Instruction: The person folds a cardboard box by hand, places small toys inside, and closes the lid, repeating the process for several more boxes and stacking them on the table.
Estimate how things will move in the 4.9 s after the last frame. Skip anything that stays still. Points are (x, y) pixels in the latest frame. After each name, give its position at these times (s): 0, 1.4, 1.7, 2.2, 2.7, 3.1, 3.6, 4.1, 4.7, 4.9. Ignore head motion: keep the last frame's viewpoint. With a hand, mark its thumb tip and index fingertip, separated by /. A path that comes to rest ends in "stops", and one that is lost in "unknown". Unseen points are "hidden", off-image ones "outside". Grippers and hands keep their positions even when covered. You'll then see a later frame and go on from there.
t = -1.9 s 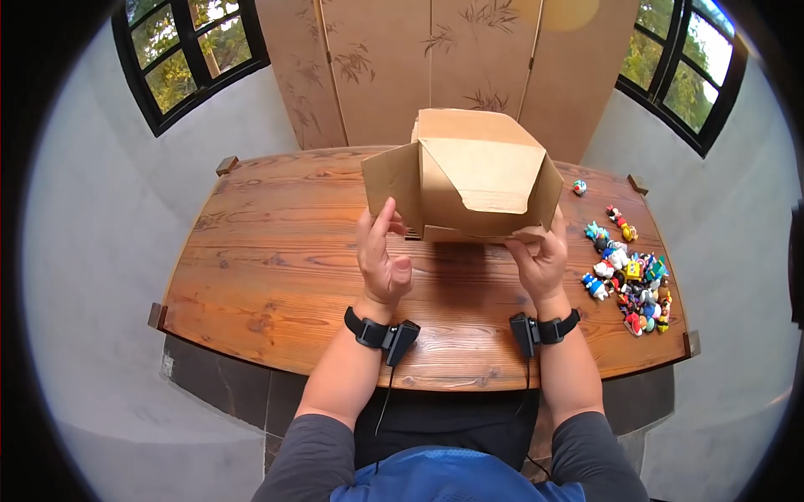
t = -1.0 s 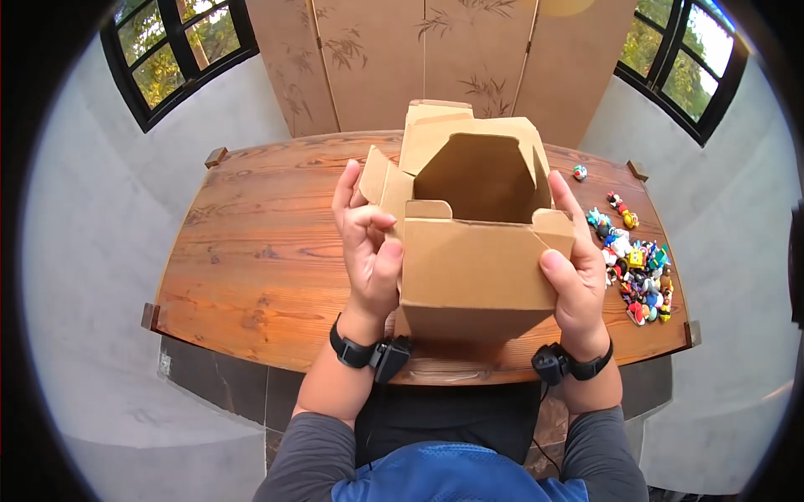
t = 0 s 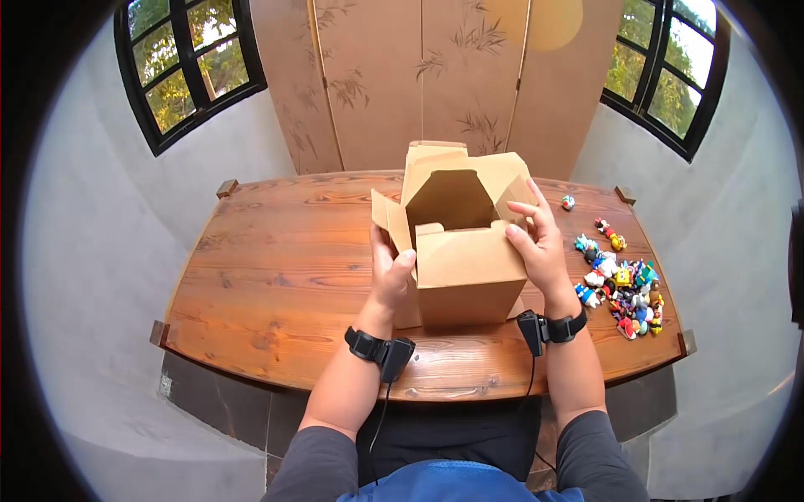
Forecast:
brown cardboard box: (465, 254) (476, 261) (474, 263) (481, 276) (484, 278) (480, 290) stops
left hand: (413, 254)/(392, 207) (421, 231)/(391, 189) (450, 227)/(421, 184) (454, 253)/(444, 203) (451, 247)/(442, 207) (450, 252)/(454, 211) (449, 249)/(460, 219) (445, 254)/(465, 226) stops
right hand: (513, 226)/(506, 208) (527, 252)/(525, 190) (498, 219)/(506, 190) (494, 205)/(516, 205) (495, 211)/(509, 191) (492, 248)/(496, 234) (496, 257)/(503, 241) (493, 270)/(487, 234) stops

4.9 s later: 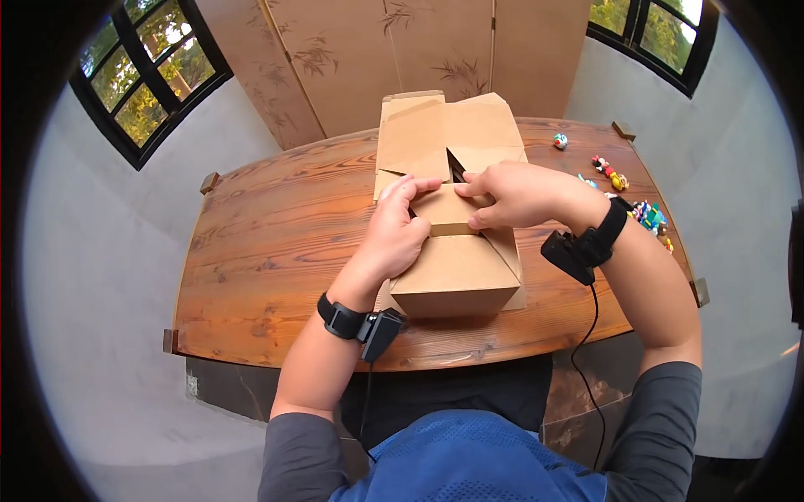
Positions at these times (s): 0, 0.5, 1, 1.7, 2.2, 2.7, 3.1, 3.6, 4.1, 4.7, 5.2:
left hand: (415, 222)/(435, 187) (416, 221)/(436, 188) (436, 216)/(437, 189) (433, 217)/(439, 195) (435, 219)/(439, 195) (433, 220)/(440, 195) (433, 218)/(438, 189) (407, 199)/(402, 180) (363, 239)/(389, 222) (333, 283)/(358, 214) (377, 249)/(361, 212)
right hand: (474, 225)/(465, 192) (474, 220)/(466, 192) (467, 229)/(474, 207) (449, 237)/(468, 204) (445, 252)/(459, 190) (442, 266)/(456, 190) (436, 266)/(456, 190) (475, 224)/(498, 165) (517, 215)/(497, 203) (572, 216)/(530, 194) (523, 215)/(525, 189)

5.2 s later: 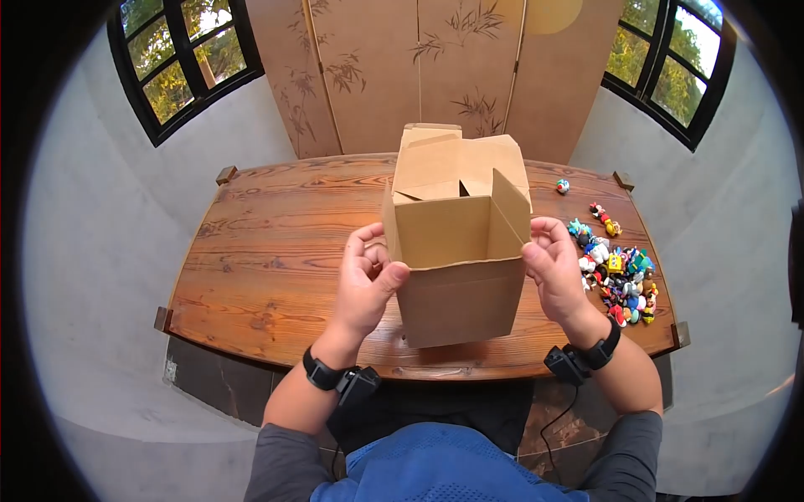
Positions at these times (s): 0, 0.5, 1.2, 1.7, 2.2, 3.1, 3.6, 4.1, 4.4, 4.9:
brown cardboard box: (459, 266) (453, 255) (449, 254) hidden hidden hidden hidden (440, 278) (441, 278) (457, 274)
blue and white toy figure: (577, 278) (577, 278) (577, 278) (577, 278) (577, 278) (577, 266) (512, 222) (443, 291) (445, 316) (445, 316)
white and pink cat toy: (587, 265) (587, 265) (587, 265) hidden hidden hidden hidden hidden (472, 303) (456, 291)
left hand: (399, 257)/(385, 225) (388, 274)/(373, 241) unknown
right hand: (523, 244)/(526, 224) (510, 269)/(538, 226) (503, 271)/(501, 244) (544, 264)/(566, 233) (581, 280)/(582, 263) (572, 278)/(578, 262) (515, 237)/(513, 217) (463, 309)/(455, 290) (462, 311)/(451, 292) (495, 214)/(503, 194)

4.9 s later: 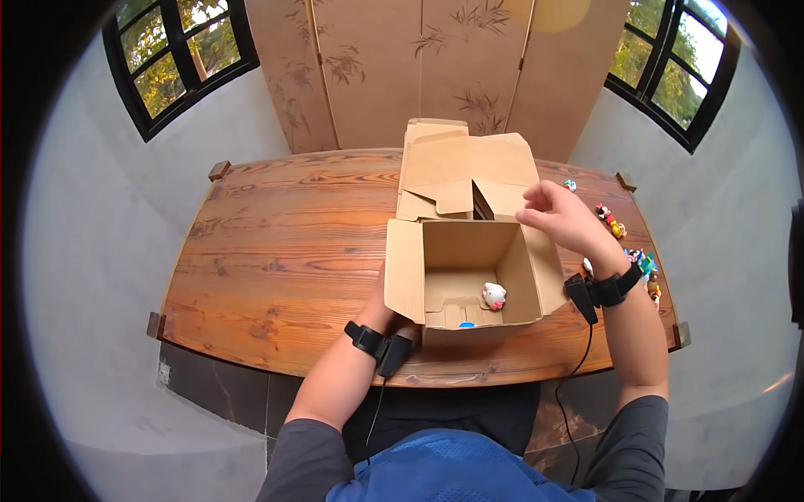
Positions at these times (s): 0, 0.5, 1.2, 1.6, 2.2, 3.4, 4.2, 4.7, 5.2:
brown cardboard box: (472, 279) (468, 302) (465, 300) (470, 247) (474, 255) (475, 249) (474, 260) stops
left hand: (406, 246)/(419, 244) (412, 272)/(420, 267) (425, 265)/(428, 256) (405, 300)/(398, 226) (448, 303)/(441, 249) (448, 299)/(439, 247) (450, 289)/(425, 233) (448, 289)/(421, 229) (448, 284)/(438, 264)
right hand: (519, 219)/(525, 198) (500, 253)/(487, 234) (502, 252)/(475, 217) (509, 215)/(517, 173) (521, 210)/(513, 199) (504, 177)/(518, 150) (506, 295)/(484, 254) (503, 284)/(485, 255) (500, 309)/(486, 261)

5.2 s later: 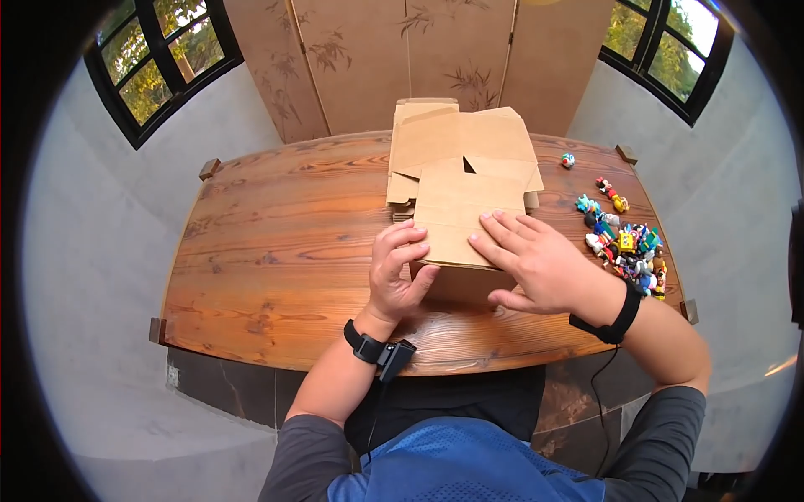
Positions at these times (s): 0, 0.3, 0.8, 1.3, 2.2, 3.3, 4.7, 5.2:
brown cardboard box: (467, 238) (473, 235) (473, 235) (268, 238) (214, 193) stops
left hand: (440, 267)/(428, 247) (425, 272)/(413, 219) (435, 269)/(420, 233) (265, 288)/(244, 260) (248, 244)/(233, 230) (417, 220)/(388, 194) (425, 231)/(421, 207) (417, 219)/(401, 194)
right hand: (497, 292)/(480, 241) (499, 285)/(497, 243) (496, 295)/(506, 254) (301, 295)/(309, 225) (256, 257)/(262, 220) (520, 207)/(537, 180) (512, 221)/(534, 187) (495, 231)/(498, 194)

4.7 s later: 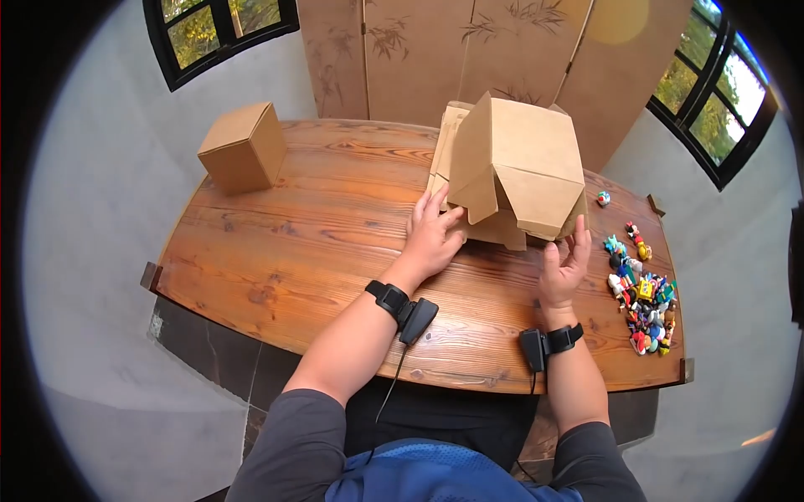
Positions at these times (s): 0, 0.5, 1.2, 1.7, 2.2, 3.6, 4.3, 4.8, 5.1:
brown cardboard box: (518, 169) (504, 170) (499, 178) (506, 171) (505, 171) (517, 245) (498, 257) (503, 258) (497, 262)
left hand: (460, 236)/(460, 211) (455, 222)/(445, 193) (445, 213)/(448, 204) (448, 220)/(448, 195) (457, 223)/(458, 196) (464, 251)/(455, 258) (456, 261)/(436, 262) (452, 266)/(454, 192) (451, 267)/(467, 223)
right hand: (551, 245)/(579, 217) (532, 251)/(543, 215) (526, 247)/(536, 221) (534, 240)/(538, 233) (537, 239)/(541, 232) (593, 284)/(597, 294) (559, 289)/(571, 296) (557, 297)/(588, 229) (553, 261)/(562, 203)

